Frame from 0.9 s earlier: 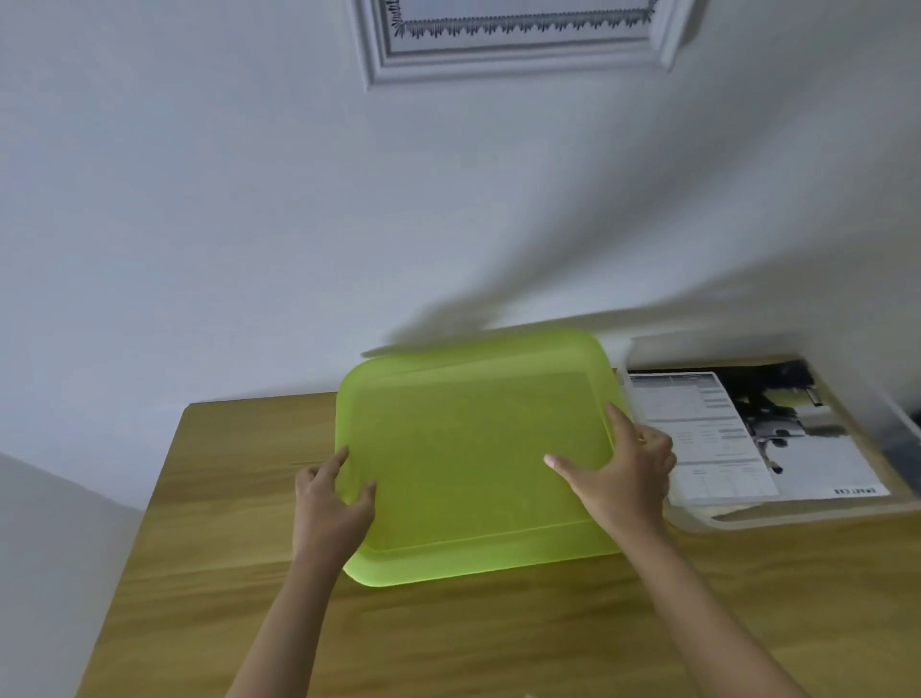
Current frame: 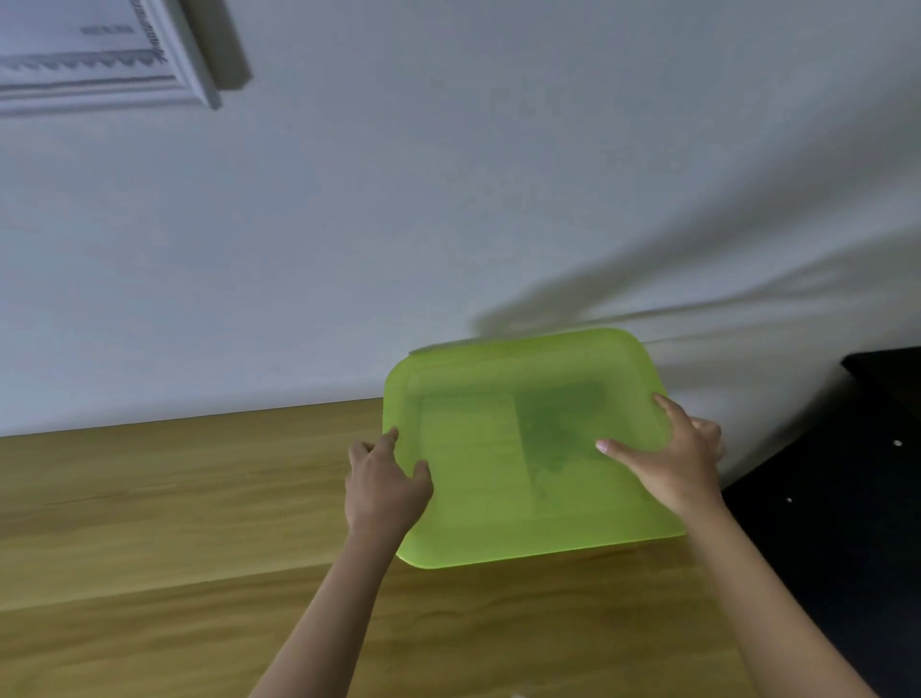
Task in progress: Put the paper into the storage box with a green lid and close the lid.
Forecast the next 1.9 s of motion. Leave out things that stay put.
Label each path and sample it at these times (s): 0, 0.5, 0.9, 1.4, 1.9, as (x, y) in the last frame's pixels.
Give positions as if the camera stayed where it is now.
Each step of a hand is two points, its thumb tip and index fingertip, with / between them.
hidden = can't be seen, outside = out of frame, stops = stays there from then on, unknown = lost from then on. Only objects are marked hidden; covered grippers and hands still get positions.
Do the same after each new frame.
right hand: (600, 443)/(654, 395) (597, 451)/(645, 409) (595, 457)/(640, 416) (594, 452)/(637, 414) (619, 445)/(648, 431)

